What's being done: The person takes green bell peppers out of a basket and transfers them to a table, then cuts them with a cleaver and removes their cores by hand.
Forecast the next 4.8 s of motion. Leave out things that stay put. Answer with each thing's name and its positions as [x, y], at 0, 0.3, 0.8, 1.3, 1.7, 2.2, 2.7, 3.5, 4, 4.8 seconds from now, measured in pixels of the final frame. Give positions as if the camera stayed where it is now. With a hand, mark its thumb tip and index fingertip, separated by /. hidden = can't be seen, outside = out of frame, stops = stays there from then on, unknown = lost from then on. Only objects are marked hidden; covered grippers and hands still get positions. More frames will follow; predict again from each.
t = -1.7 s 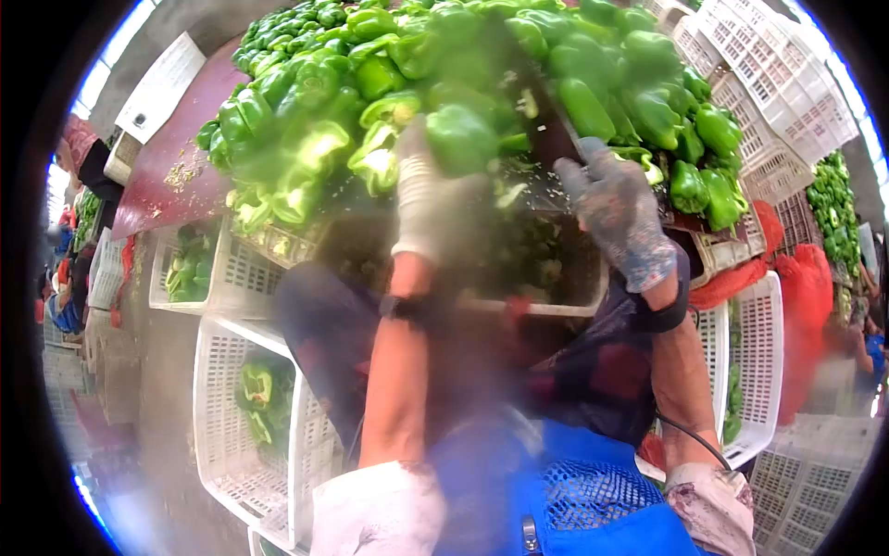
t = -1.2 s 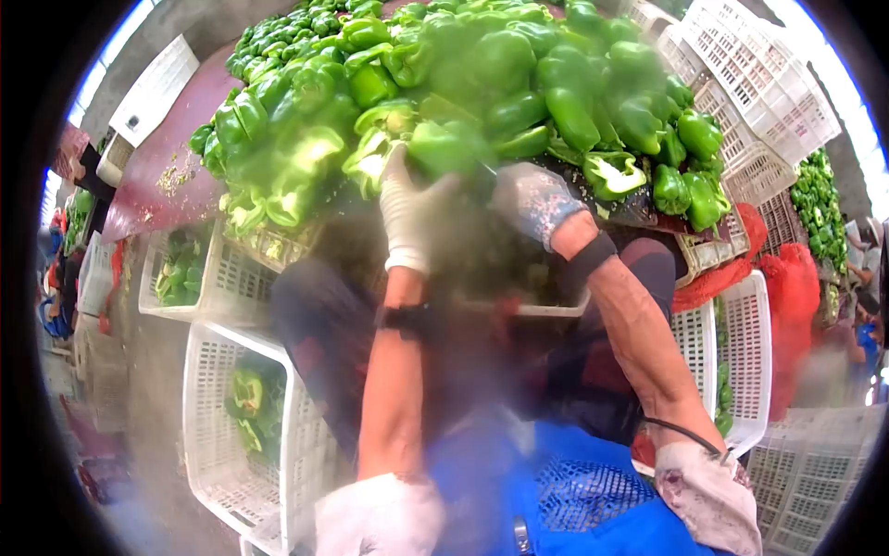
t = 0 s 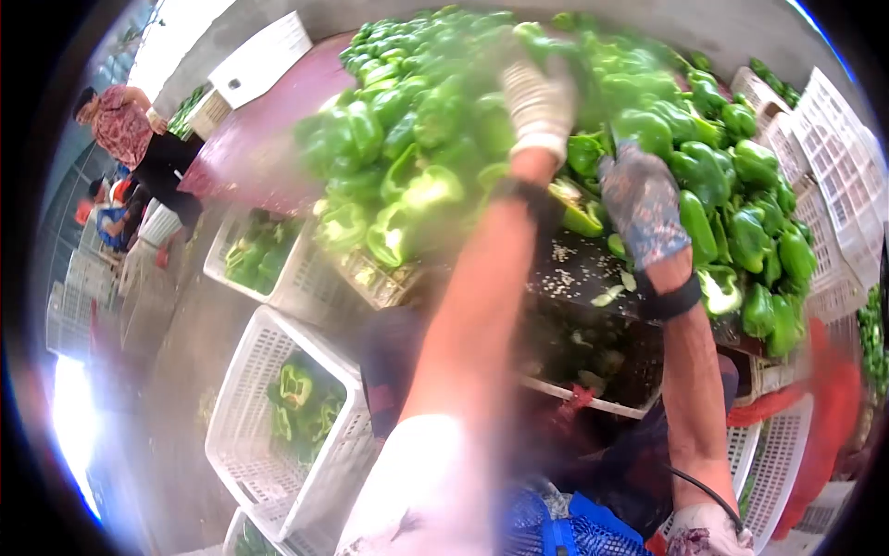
cleaver with wooden handle: [600, 118] [609, 124] [514, 284] [491, 227] [526, 236] [831, 251] [765, 283] [673, 264] [603, 267] [600, 260]
green bell pepper: hidden hidden hidden hidden hidden [662, 153] [684, 147] [606, 283] [594, 283] [540, 221]
left hand: [556, 60]/[508, 32] [440, 77]/[428, 78] [390, 161]/[331, 149] [417, 140]/[386, 115] [426, 232]/[406, 182] [552, 174]/[537, 146] [683, 170]/[657, 108] [606, 318]/[584, 250] [598, 297]/[575, 251] [569, 229]/[475, 190]
right hand: [605, 158]/[619, 163] [621, 165]/[624, 171] [551, 313]/[553, 301] [526, 270]/[533, 269] [557, 307]/[555, 286] [790, 312]/[787, 296] [745, 354]/[749, 328] [671, 357]/[676, 335] [614, 326]/[614, 326] [616, 324]/[615, 313]

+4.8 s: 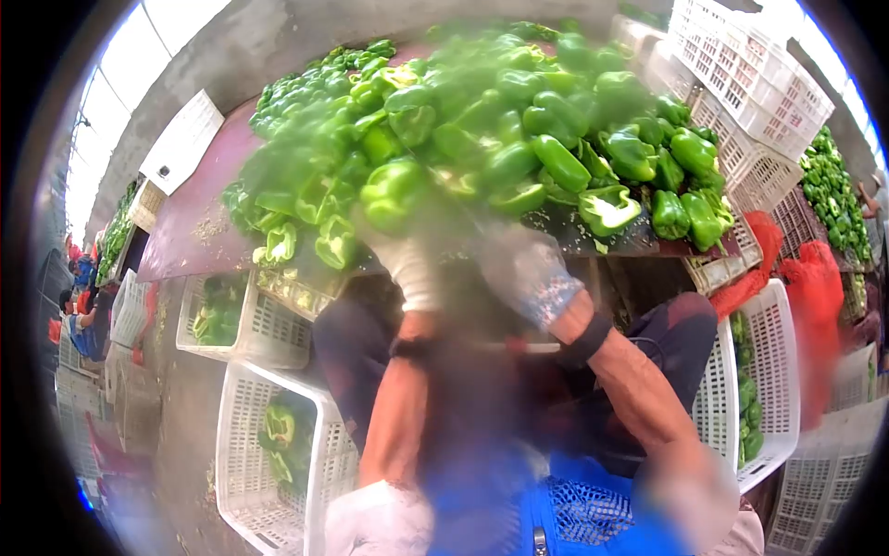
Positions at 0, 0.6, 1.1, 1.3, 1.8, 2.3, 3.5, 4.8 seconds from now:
cleaver with wooden handle: [458, 208] [620, 159] [663, 163] [642, 164] [506, 217] [473, 233] hidden [647, 121]
green bell pepper: [396, 195] [390, 123] hidden hidden hidden hidden hidden hidden
green bell pepper: hidden hidden hidden [524, 97] [473, 227] [467, 229] [470, 224] hidden
left hand: [429, 195]/[352, 192] [408, 147]/[389, 112] [592, 123]/[560, 81] [544, 115]/[517, 86] [492, 226]/[458, 203] [489, 255]/[435, 210] [495, 249]/[448, 213] [493, 113]/[448, 71]
right hand: [493, 256]/[491, 248] [620, 210]/[613, 212] [658, 218]/[653, 215] [639, 230]/[635, 217] [539, 267]/[545, 258] [504, 288]/[512, 274] [546, 264]/[546, 262] [653, 178]/[642, 162]

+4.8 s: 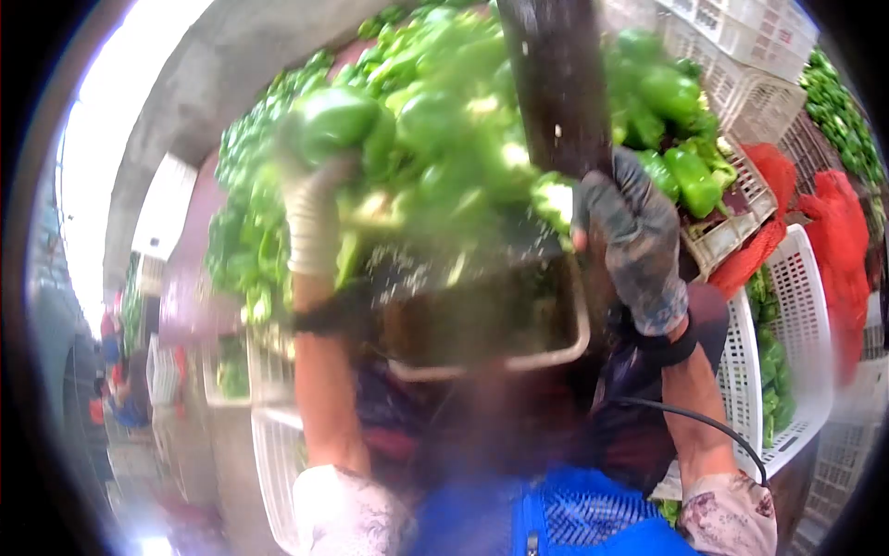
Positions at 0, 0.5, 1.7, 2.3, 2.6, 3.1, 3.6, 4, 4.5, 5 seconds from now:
cleaver with wooden handle: [558, 90] [381, 269] [337, 242] [680, 80] [758, 142] [750, 120] [616, 146] [432, 245] [387, 262] [421, 253]
green bell pepper: [338, 122] [374, 280] hidden hidden hidden hidden hidden hidden hidden hidden
green bell pepper: hidden hidden hidden hidden hidden [583, 1] [496, 116] [418, 246] stops
left hand: [360, 150]/[312, 112] [353, 284]/[373, 246] [352, 242]/[311, 241] [374, 184]/[332, 154] [408, 125]/[386, 91] [574, 45]/[579, 12] [430, 218]/[394, 183] [388, 259]/[378, 246] [388, 258]/[377, 252] [397, 264]/[378, 260]
right hand: [583, 180]/[568, 154] [438, 313]/[452, 306] [400, 291]/[411, 283] [610, 226]/[620, 219] [706, 203]/[702, 210] [720, 195]/[719, 186] [643, 224]/[633, 194] [488, 321]/[492, 284] [446, 297]/[457, 288] [471, 272]/[475, 269]

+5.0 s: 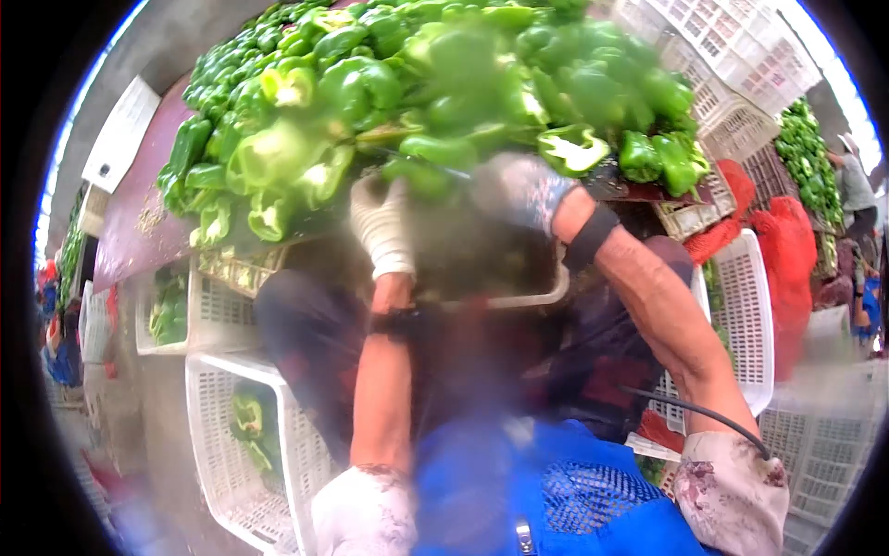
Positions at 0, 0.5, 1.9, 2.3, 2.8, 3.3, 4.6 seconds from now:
cleaver with wooden handle: [433, 167] hidden [436, 187] [395, 145] [358, 176] hidden hidden
green bell pepper: [421, 170] [463, 124] hidden hidden hidden hidden hidden
green bell pepper: hidden hidden [340, 208] [372, 181] [357, 189] [364, 162] hidden
left hand: [398, 178]/[376, 174] [477, 143]/[431, 102] [351, 187]/[307, 195] [357, 191]/[333, 185] [356, 191]/[333, 187] [371, 181]/[350, 182] [447, 174]/[375, 137]
right hand: [483, 193]/[485, 191] [596, 185]/[597, 180] [492, 258]/[497, 245] [455, 223]/[464, 205] [413, 224]/[422, 221] [399, 207]/[402, 205] [511, 197]/[511, 183]

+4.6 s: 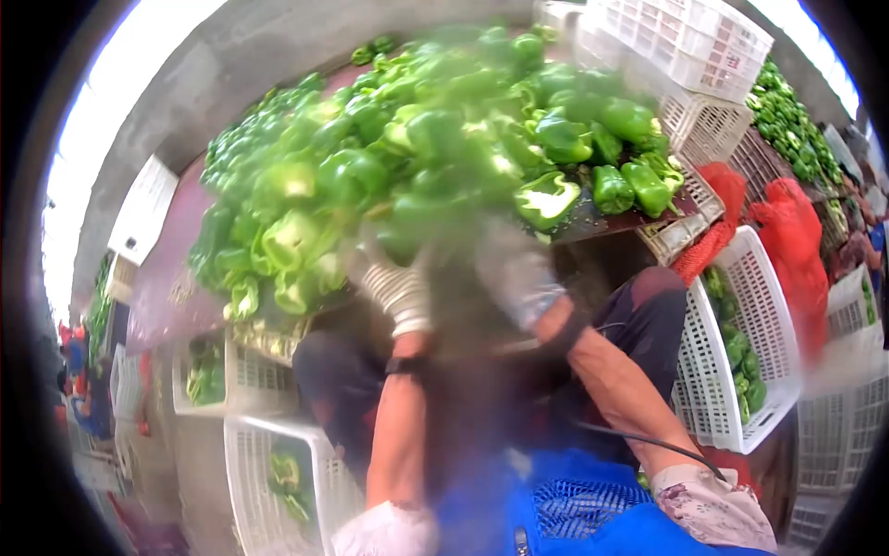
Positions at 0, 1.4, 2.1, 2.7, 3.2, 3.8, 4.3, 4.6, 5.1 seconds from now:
cleaver with wooden handle: hidden [705, 136] [638, 147] [392, 239] [394, 220] [383, 243] [376, 249] [382, 251] [398, 260]
green bell pepper: hidden hidden hidden [367, 298] [381, 244] [367, 264] [383, 278] [379, 277] [387, 262]
left hand: [431, 244]/[367, 222] [549, 90]/[536, 79] [503, 20]/[505, 23] [379, 302]/[347, 273] [396, 251]/[356, 231] [361, 275]/[340, 271] [364, 272]/[350, 271] [362, 272]/[351, 273] [357, 277]/[352, 274]
right hand: [486, 255]/[485, 243] [679, 169]/[679, 177] [632, 188]/[626, 183] [442, 258]/[447, 258] [445, 224]/[452, 219] [448, 257]/[458, 256] [435, 272]/[448, 266] [426, 270]/[441, 263] [441, 285]/[446, 284]

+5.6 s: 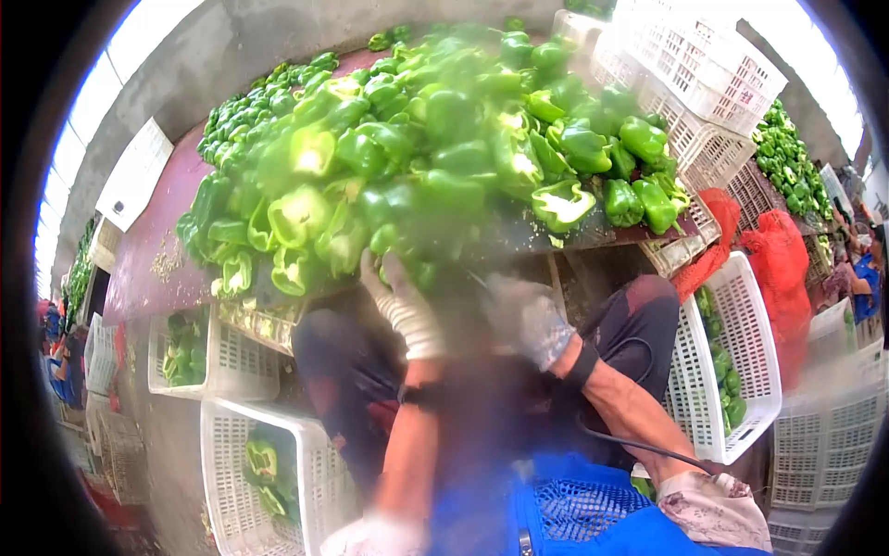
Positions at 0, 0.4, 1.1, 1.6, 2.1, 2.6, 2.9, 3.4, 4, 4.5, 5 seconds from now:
cleaver with wooden handle: [456, 265] [499, 115] [521, 137] stops
green bell pepper: hidden hidden hidden hidden hidden hidden hidden [533, 42] [477, 134] stops
left hand: [388, 254]/[368, 247] [449, 142]/[428, 110] [503, 246]/[509, 224] [514, 218]/[522, 197] [515, 226]/[523, 208] [514, 213]/[525, 196] [520, 244]/[527, 231] [527, 221]/[537, 202] [499, 148]/[501, 126] [494, 159]/[495, 132] [489, 160]/[500, 129]
right hand: [496, 302]/[498, 294] [538, 169]/[541, 171] [535, 111]/[528, 109] [430, 81]/[402, 67] [433, 29]/[435, 21] [527, 8]/[528, 1] [540, 50]/[545, 35] [538, 46]/[530, 34] [524, 66]/[525, 50] [539, 54]/[542, 38] [510, 90]/[510, 73]

